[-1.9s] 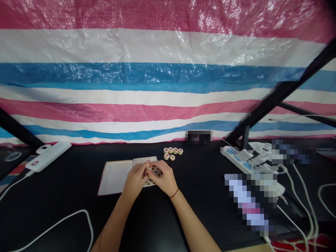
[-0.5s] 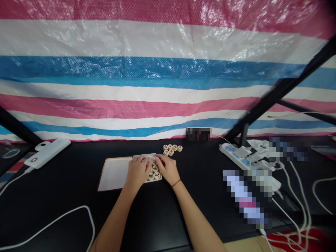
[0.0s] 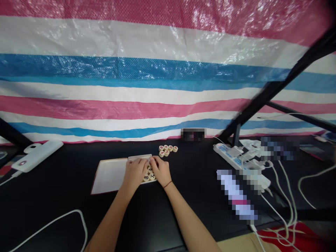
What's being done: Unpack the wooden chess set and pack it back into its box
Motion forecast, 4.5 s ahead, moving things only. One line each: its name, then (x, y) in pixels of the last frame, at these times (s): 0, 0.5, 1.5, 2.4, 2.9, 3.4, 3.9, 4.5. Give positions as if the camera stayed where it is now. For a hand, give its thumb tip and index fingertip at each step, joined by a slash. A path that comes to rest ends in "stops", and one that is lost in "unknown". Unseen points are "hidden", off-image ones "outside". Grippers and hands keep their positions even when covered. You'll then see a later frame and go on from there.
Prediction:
round wooden chess piece: hidden (147, 162) (172, 154) hidden hidden hidden hidden hidden
round wooden chess piece: hidden hidden (144, 163) (172, 153) stops
left hand: (146, 163)/(148, 163) (145, 160)/(147, 156) (148, 165)/(145, 160) (149, 167)/(149, 161) (136, 166)/(138, 165) (133, 167)/(136, 165) (148, 163)/(147, 166) (151, 161)/(151, 159)
right hand: (152, 159)/(149, 160) (148, 166)/(147, 160) (172, 156)/(171, 155) (172, 154)/(173, 151) (171, 155)/(172, 153) (171, 155)/(172, 152) (153, 162)/(153, 158) (151, 165)/(150, 158)

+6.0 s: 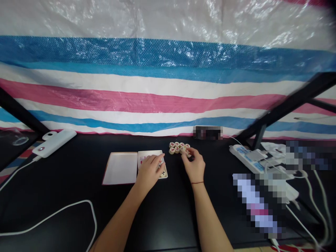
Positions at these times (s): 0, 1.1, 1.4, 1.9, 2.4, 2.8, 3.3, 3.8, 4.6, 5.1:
round wooden chess piece: hidden hidden hidden hidden hidden hidden hidden hidden (161, 161) (173, 158)
round wooden chess piece: hidden hidden hidden hidden hidden hidden hidden hidden (153, 159) (140, 155)
left hand: (163, 163)/(165, 155) (160, 162)/(164, 158) (160, 162)/(164, 159) (141, 161)/(141, 161) (145, 166)/(145, 167) (146, 167)/(148, 167) (144, 164)/(146, 164) (146, 166)/(146, 167) (155, 158)/(154, 155) (145, 157)/(142, 150)
right hand: (183, 153)/(184, 149) (188, 156)/(190, 153) (189, 155)/(190, 151) (164, 158)/(160, 158) (166, 159)/(160, 158) (166, 160)/(161, 159) (166, 160)/(160, 160) (166, 160)/(160, 160) (163, 163)/(160, 155) (174, 160)/(174, 159)

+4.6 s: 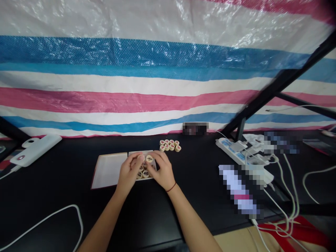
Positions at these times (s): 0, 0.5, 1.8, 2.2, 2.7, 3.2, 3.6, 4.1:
round wooden chess piece: (149, 160) (163, 156) hidden hidden hidden hidden hidden hidden
round wooden chess piece: (141, 158) (129, 155) (162, 154) hidden hidden hidden hidden (162, 153)
left hand: (143, 156)/(143, 154) (134, 157)/(131, 150) (142, 180)/(143, 159) (142, 169)/(142, 160) (131, 163)/(138, 160) (141, 167)/(147, 162) (141, 167)/(147, 164) (140, 166)/(144, 159)
right hand: (151, 161)/(148, 153) (163, 158)/(163, 156) (163, 157)/(164, 154) (156, 159)/(154, 156) (147, 158)/(141, 159) (155, 162)/(150, 165) (155, 162)/(149, 160) (146, 163)/(144, 165)

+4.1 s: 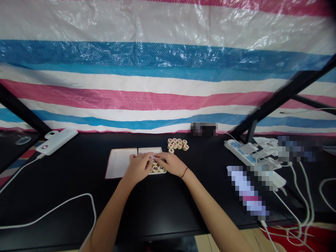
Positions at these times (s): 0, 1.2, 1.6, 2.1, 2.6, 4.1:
round wooden chess piece: hidden (172, 149) (179, 153) (180, 153) (180, 153) hidden
round wooden chess piece: hidden (148, 152) (148, 154) (156, 161) (183, 151) (177, 150)
left hand: (150, 160)/(153, 155) (148, 152)/(147, 149) (152, 157)/(150, 150) (154, 163)/(158, 158) (154, 162)/(156, 152) (156, 161)/(155, 164)
right hand: (156, 159)/(154, 160) (170, 152)/(171, 147) (180, 152)/(180, 150) (156, 164)/(156, 160) (182, 154)/(183, 150) (161, 158)/(160, 162)

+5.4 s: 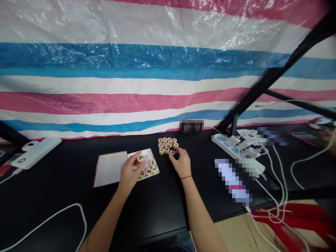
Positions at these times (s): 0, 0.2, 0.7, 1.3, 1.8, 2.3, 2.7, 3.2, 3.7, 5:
round wooden chess piece: (140, 158) (148, 161) (172, 151) stops
round wooden chess piece: hidden hidden hidden hidden hidden hidden hidden (151, 160) (178, 151) hidden
round wooden chess piece: hidden hidden hidden hidden hidden hidden hidden hidden (141, 156) (177, 151)
left hand: (144, 160)/(142, 153) (148, 164)/(149, 156) (154, 172)/(152, 158) (153, 174)/(152, 162) (153, 168)/(151, 159) (150, 164)/(152, 164) (152, 163)/(152, 165) (149, 160)/(149, 160) (142, 158)/(142, 154) (147, 165)/(150, 161)
right hand: (170, 153)/(171, 150) (153, 162)/(154, 158) (170, 153)/(171, 150) (173, 154)/(173, 151) (163, 155)/(160, 155) (157, 158)/(152, 159) (157, 158)/(152, 158) (152, 164)/(150, 156) (177, 151)/(178, 148) (178, 152)/(179, 150)

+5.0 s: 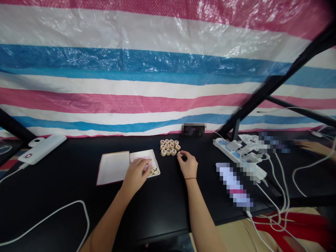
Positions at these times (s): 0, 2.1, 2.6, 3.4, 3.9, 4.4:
round wooden chess piece: hidden hidden hidden hidden (152, 159) (170, 160)
round wooden chess piece: hidden (136, 176) (136, 175) (136, 173) (147, 159) (132, 153)
left hand: (149, 165)/(153, 162) (135, 162)/(139, 160) (138, 169)/(139, 173) (138, 170)/(140, 169) (151, 157)/(152, 155) (138, 154)/(134, 148)

